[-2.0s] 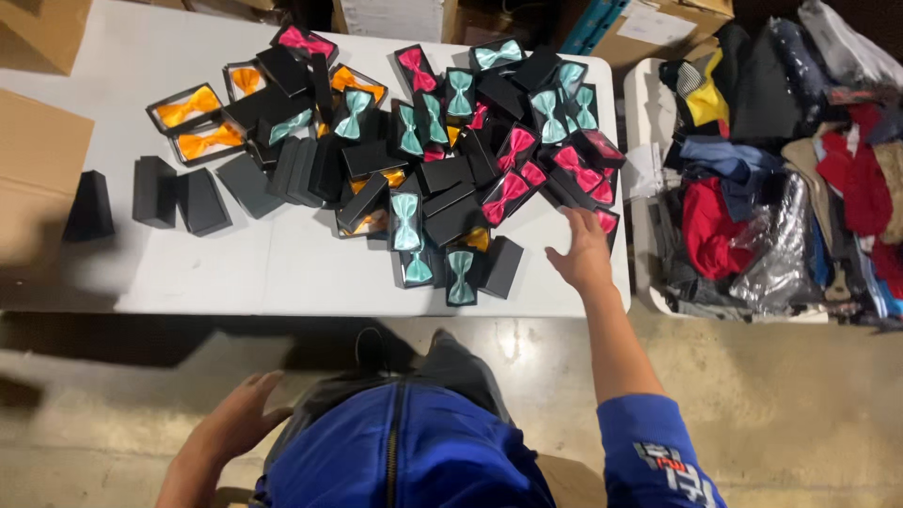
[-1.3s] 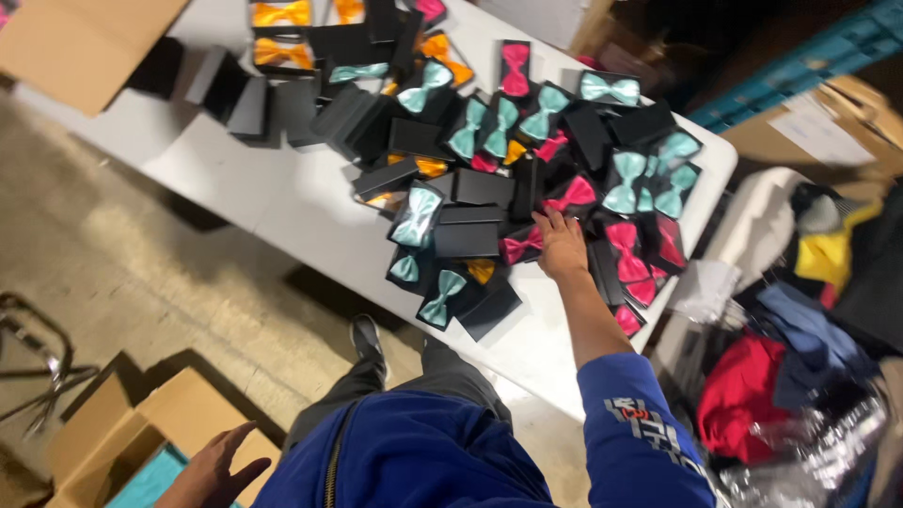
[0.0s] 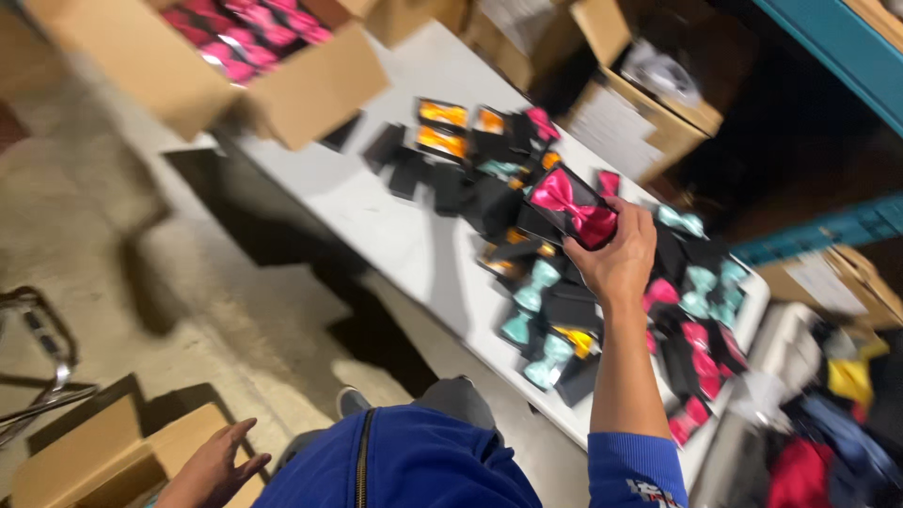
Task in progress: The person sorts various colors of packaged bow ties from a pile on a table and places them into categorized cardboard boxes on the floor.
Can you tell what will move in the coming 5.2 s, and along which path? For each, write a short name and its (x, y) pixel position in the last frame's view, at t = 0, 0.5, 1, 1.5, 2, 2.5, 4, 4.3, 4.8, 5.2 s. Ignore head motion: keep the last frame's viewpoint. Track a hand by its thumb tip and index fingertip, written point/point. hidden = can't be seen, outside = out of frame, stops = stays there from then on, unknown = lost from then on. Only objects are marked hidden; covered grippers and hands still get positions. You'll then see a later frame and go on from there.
pink bow tie in black box: (573, 209) (343, 92) (250, 24) (249, 16) (303, 64) (312, 65) stops
left hand: (269, 459)/(254, 422) (189, 447)/(169, 421) (110, 393)/(118, 374) outside outside (29, 110)/(64, 93) (344, 236)/(370, 232) (374, 238)/(393, 226) (376, 315)/(378, 288) (395, 330)/(393, 306)
right hand: (570, 243)/(606, 203) (345, 122)/(362, 74) (245, 42)/(270, 9) (244, 33)/(272, 17) (300, 81)/(327, 67) (240, 13)/outside (531, 380)/(572, 379) (614, 373)/(649, 370) (663, 313)/(688, 285) (667, 304)/(662, 266)

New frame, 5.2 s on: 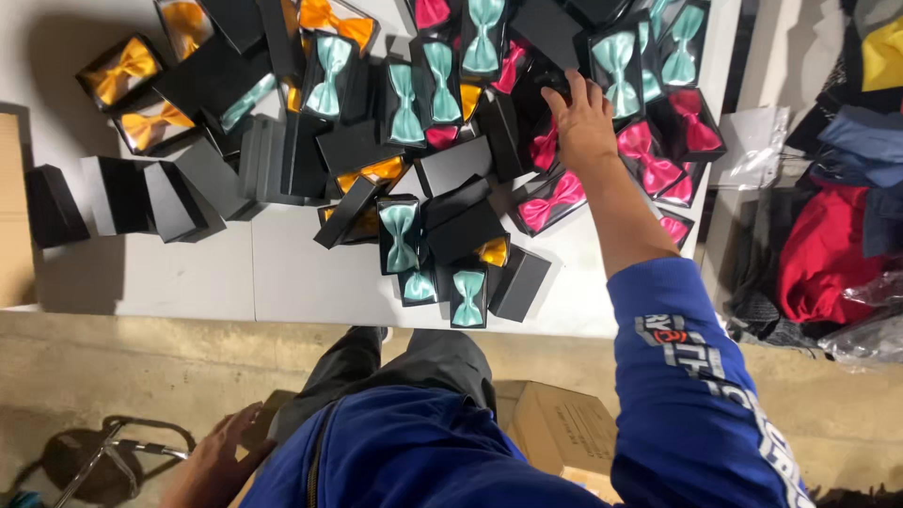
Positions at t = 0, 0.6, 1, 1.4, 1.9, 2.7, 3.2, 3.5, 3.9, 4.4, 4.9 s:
pink bow tie in black box: (545, 145) (548, 145) (588, 123) (531, 204) (61, 397) outside outside outside outside outside outside
left hand: (272, 442)/(262, 403) (279, 444)/(264, 408) (284, 433)/(270, 397) (258, 458)/(244, 417) outside outside outside outside outside outside outside
right hand: (577, 145)/(545, 89) (589, 143)/(550, 102) (598, 158)/(619, 94) (536, 237)/(583, 180) (130, 414)/(63, 368) outside outside outside outside outside outside

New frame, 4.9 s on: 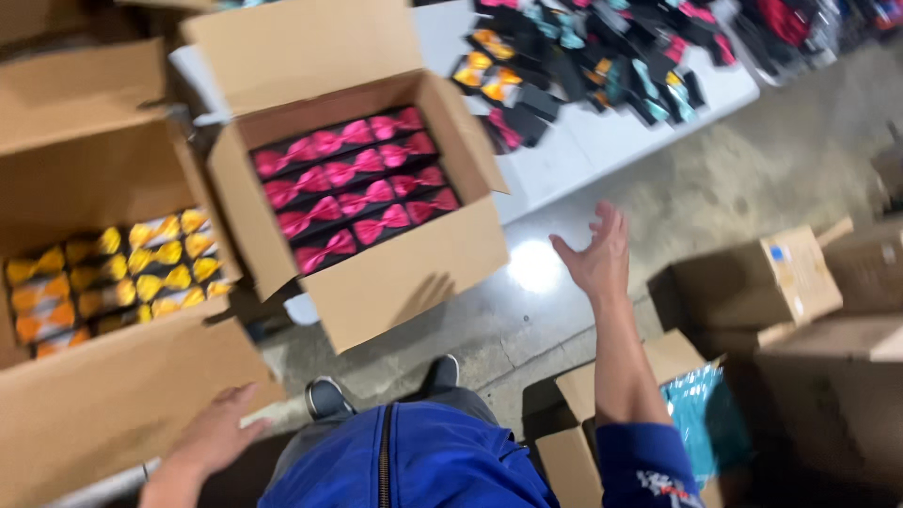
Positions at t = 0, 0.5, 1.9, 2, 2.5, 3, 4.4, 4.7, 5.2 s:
pink bow tie in black box: (675, 48) (675, 48) (675, 48) (675, 48) (675, 48) (673, 53) (743, 19) (696, 44) (513, 116)
left hand: (266, 421)/(254, 385) (419, 378)/(410, 343) (664, 181)/(642, 168) (662, 178)/(640, 166) (673, 170)/(644, 159) (772, 160)/(739, 168) (759, 264)/(734, 275) (732, 295)/(707, 311) (678, 346)/(655, 370)
right hand: (554, 237)/(599, 204) (760, 219)/(810, 187) (831, 55)/(851, 29) (814, 45)/(830, 16) (728, 45)/(717, 20) (687, 53)/(668, 35) (752, 36)/(749, 2) (707, 58)/(701, 23) (537, 127)/(515, 94)

